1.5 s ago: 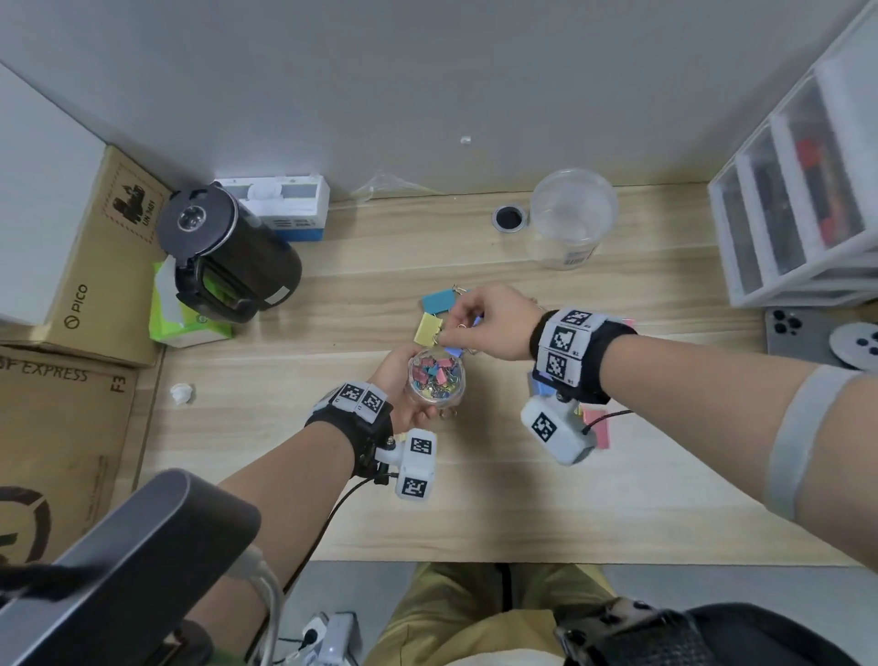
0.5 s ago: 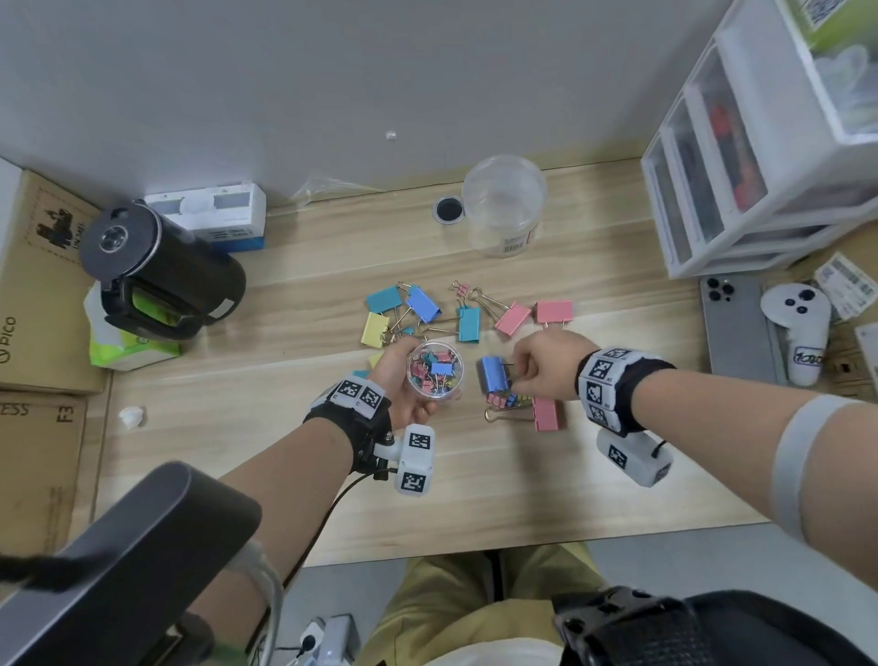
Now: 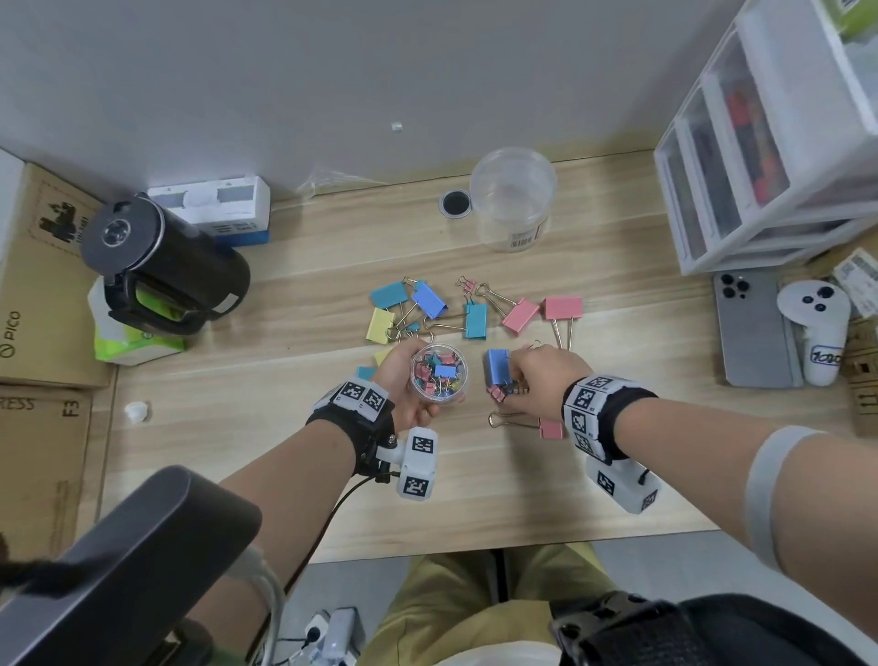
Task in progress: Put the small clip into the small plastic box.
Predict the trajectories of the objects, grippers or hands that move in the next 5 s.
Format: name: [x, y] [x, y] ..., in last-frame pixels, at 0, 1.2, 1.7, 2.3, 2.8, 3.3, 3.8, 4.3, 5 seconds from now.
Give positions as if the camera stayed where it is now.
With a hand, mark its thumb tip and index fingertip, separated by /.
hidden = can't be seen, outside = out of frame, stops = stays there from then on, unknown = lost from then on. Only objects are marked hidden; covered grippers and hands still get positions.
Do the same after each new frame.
small round clear plastic box: [439, 373] [422, 377] [420, 379] [417, 374] [417, 371] [405, 368] [370, 370] [372, 364] [387, 350]
large blue binder clip: [498, 367] [476, 350] stops
small blue binder clip: [446, 371] [429, 373] [425, 374] hidden hidden hidden hidden hidden hidden
left hand: [431, 348]/[454, 378] [414, 354]/[437, 382] [411, 354]/[433, 384] [408, 352]/[431, 378] [410, 348]/[434, 376] [404, 340]/[426, 369] [370, 346]/[395, 370] [368, 342]/[394, 366] [376, 325]/[406, 354]
right hand: [498, 392]/[521, 380] [498, 405]/[486, 386] [463, 357]/[457, 351] [470, 311]/[466, 306] [524, 332]/[526, 341] [402, 343]/[405, 350] [466, 270]/[462, 264] [466, 288]/[456, 286] [365, 318]/[362, 303]

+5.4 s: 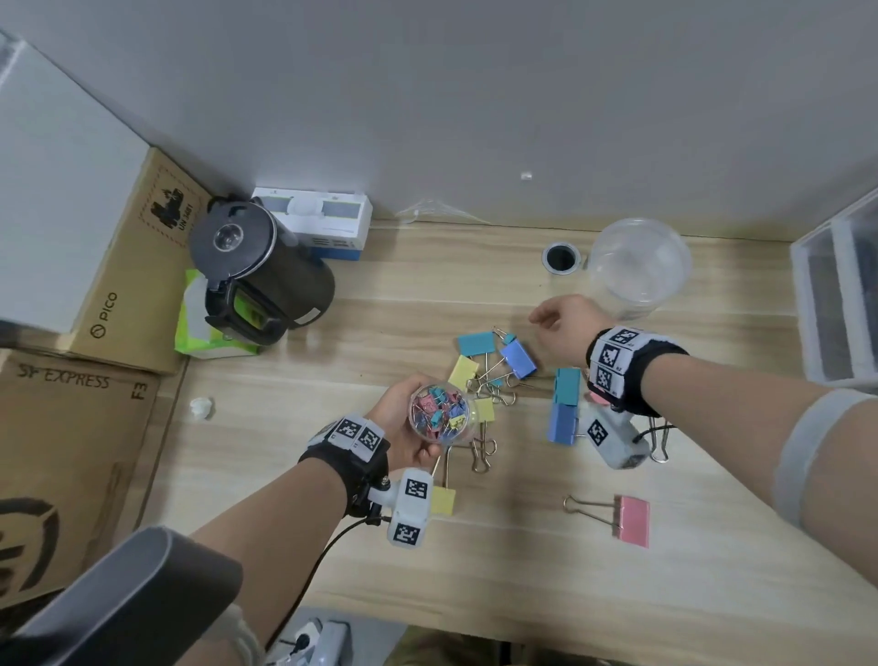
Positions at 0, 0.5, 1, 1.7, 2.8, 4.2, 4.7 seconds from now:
small round clear plastic box: [440, 413] [430, 412] [447, 401] [418, 424] [425, 427] [467, 418] [471, 417]
small clear round lid: hidden hidden hidden hidden hidden [515, 424] [477, 418]
large blue binder clip: [517, 358] [531, 372] [536, 361] stops
left hand: [441, 388]/[462, 422] [428, 387]/[451, 416] [442, 376]/[471, 407] [413, 400]/[438, 426] [422, 403]/[446, 434] [468, 393]/[491, 430] [464, 393]/[495, 431]
right hand: [539, 333]/[531, 325] [511, 343]/[521, 338] [454, 362]/[459, 361] [500, 382]/[493, 385] [526, 397]/[507, 393] [493, 386]/[489, 407] [476, 451]/[472, 371]

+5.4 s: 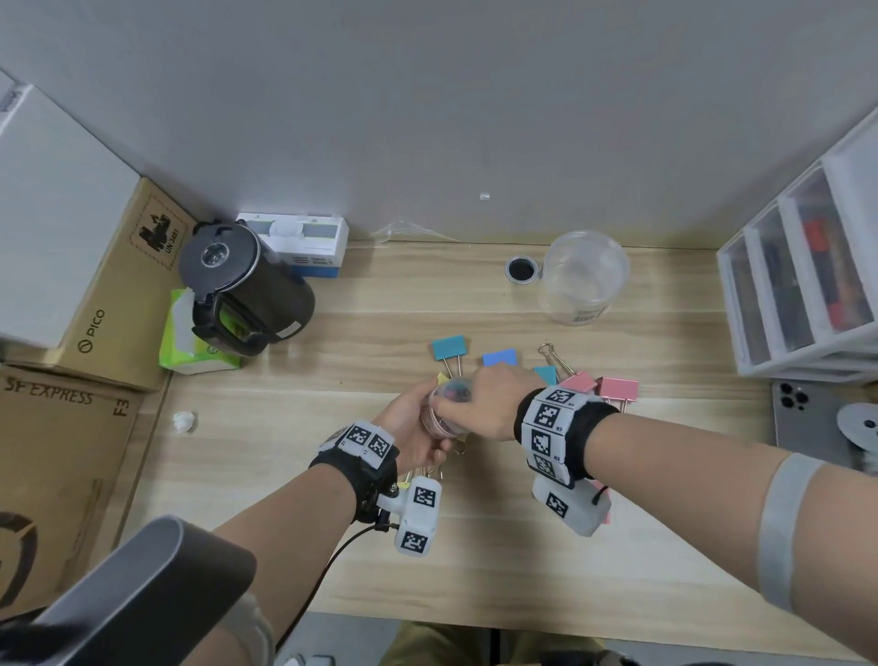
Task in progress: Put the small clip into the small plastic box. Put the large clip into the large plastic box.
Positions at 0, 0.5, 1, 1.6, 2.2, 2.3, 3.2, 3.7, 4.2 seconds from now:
small round clear plastic box: [446, 409] [460, 368] [480, 298] stops
large clear plastic jar: [584, 276] [584, 276] [584, 276] [579, 266] [495, 349] [490, 357] [474, 393] [483, 396] [466, 399]
small clear round lid: [450, 400] [462, 365] [480, 294] stops
large clear round lid: [586, 268] [586, 268] [586, 268] hidden hidden hidden [642, 399] hidden hidden
left hand: [441, 380]/[461, 413] [447, 345]/[469, 375] [418, 315]/[430, 334] [430, 319]/[442, 335] [454, 298]/[481, 335] [466, 309]/[487, 336] [444, 350]/[477, 391] [458, 356]/[485, 391] [429, 359]/[465, 395]
right hand: [439, 403]/[478, 409] [447, 383]/[475, 362] [484, 312]/[493, 290] [534, 268]/[574, 224] [500, 291]/[524, 296] [499, 299]/[519, 313] [628, 431]/[658, 372] [618, 430]/[654, 396] [585, 399]/[610, 385]

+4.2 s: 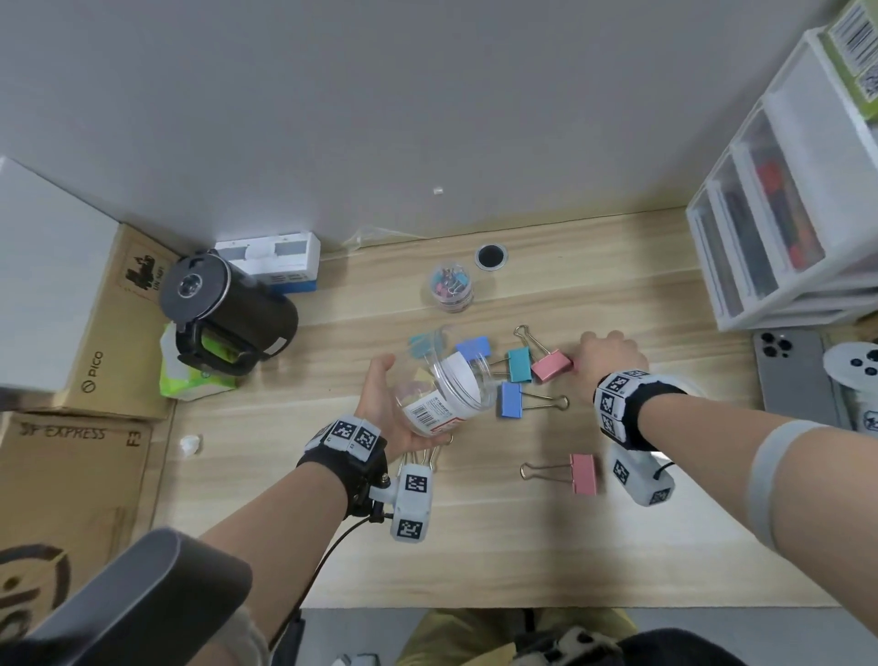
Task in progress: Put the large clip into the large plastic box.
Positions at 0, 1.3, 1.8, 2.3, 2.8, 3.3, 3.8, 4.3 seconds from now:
large clear plastic jar: [443, 390] [432, 358] [433, 376] [444, 383] [443, 374] [446, 380] [445, 402] [438, 406]
large pink binder clip: hidden [461, 351] [446, 392] [449, 399] [448, 391] [428, 403] [445, 425] [443, 425]
large pink binder clip: [550, 365] hidden hidden hidden [483, 362] [446, 395] hidden hidden
left hand: [397, 356]/[441, 386] [397, 327]/[435, 348] [397, 349]/[440, 367] [401, 359]/[447, 372] [400, 355]/[439, 369] [406, 362]/[452, 378] [413, 375]/[454, 389] [403, 373]/[445, 389]
right hand: [563, 375]/[587, 358] [450, 366]/[484, 367] [459, 387]/[461, 359] [444, 329]/[467, 369] [466, 324]/[487, 361] [445, 392]/[439, 402] [450, 406]/[440, 418] [468, 416]/[460, 404]

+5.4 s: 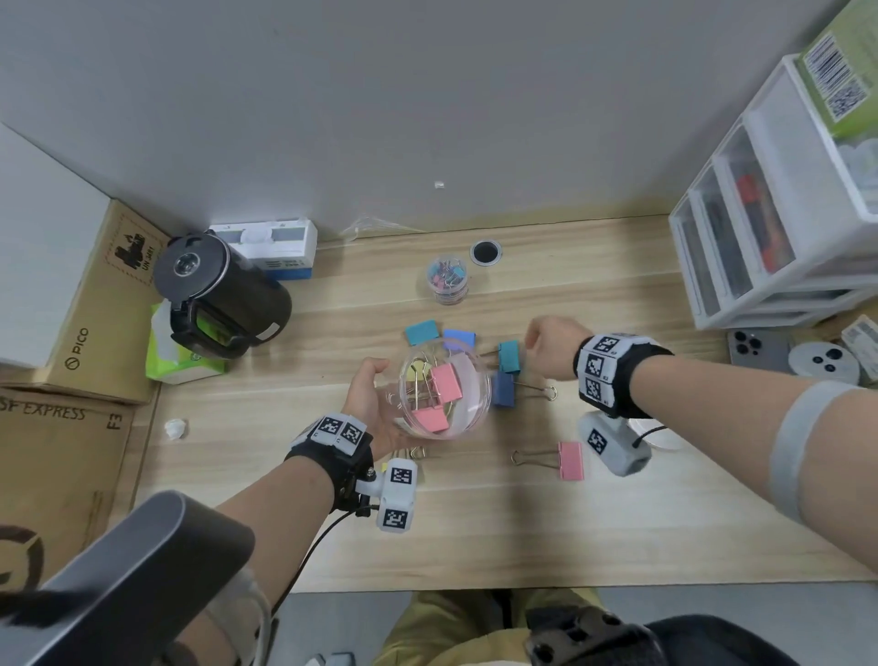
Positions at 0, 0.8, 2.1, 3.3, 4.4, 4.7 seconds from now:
large clear plastic jar: [439, 391] [438, 387] [412, 397] [407, 363] [389, 408] [384, 405]
large pink binder clip: [431, 419] [433, 412] [411, 423] [418, 382] [394, 430] [387, 428]
large pink binder clip: [446, 382] [444, 380] [427, 395] [419, 351] [408, 404] [402, 400]
large pink binder clip: [571, 460] hidden [397, 378] [399, 341] [397, 396] [390, 394]
large blue binder clip: [503, 390] [503, 390] [503, 390] [503, 390] [496, 402] [477, 367]
large teal binder clip: [509, 357] [509, 357] [508, 354] [445, 371] [367, 405] [360, 401]
left hand: [394, 365]/[431, 383] [397, 360]/[431, 382] [377, 374]/[415, 393] [376, 344]/[415, 353] [353, 392]/[399, 399] [341, 389]/[385, 399]
right hand: [530, 359]/[532, 357] [550, 418]/[544, 378] [515, 370]/[505, 333] [420, 349]/[444, 344] [504, 429]/[492, 379] [473, 385]/[486, 359]

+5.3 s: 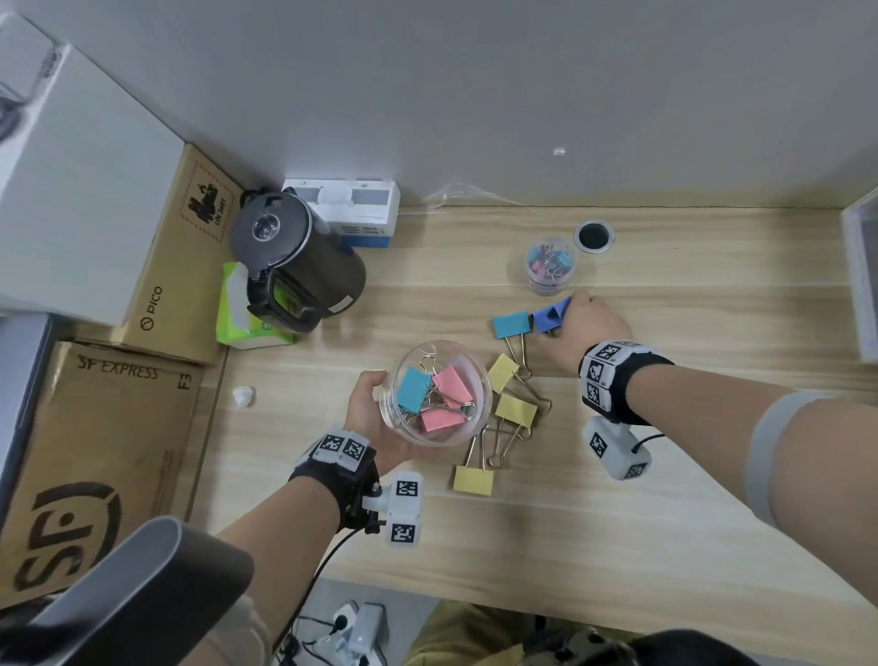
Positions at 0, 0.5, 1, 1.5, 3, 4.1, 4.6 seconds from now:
large clear plastic jar: [435, 394] [440, 394] [435, 408] [453, 409] [493, 392] [445, 400] [414, 411]
large pink binder clip: [442, 420] [447, 418] [442, 432] [460, 436] [518, 427] [458, 429] [424, 435]
large pink binder clip: [460, 390] [463, 388] [459, 402] [477, 405] hidden [472, 400] [439, 408]
large pink binder clip: [450, 383] [453, 382] [449, 395] [467, 398] hidden [462, 387] [428, 395]
large blue binder clip: [556, 314] [561, 314] [555, 334] [565, 352] [516, 385] [426, 386] [397, 397]
large blue binder clip: [542, 320] [543, 319] [551, 344] [561, 365] [488, 420] [427, 433] [392, 441]
large teal binder clip: [413, 390] [417, 389] [411, 404] [429, 405] [475, 370] [412, 379] [381, 392]
left hand: [397, 374]/[440, 387] [403, 375]/[444, 386] [398, 390]/[442, 398] [415, 393]/[456, 401] [467, 368]/[511, 386] [408, 391]/[449, 397] [376, 398]/[417, 405]
right hand: [545, 332]/[574, 315] [542, 331]/[580, 316] [565, 345]/[574, 333] [552, 366]/[582, 348] [523, 421]/[507, 377] [529, 340]/[533, 313] [514, 446]/[488, 378]

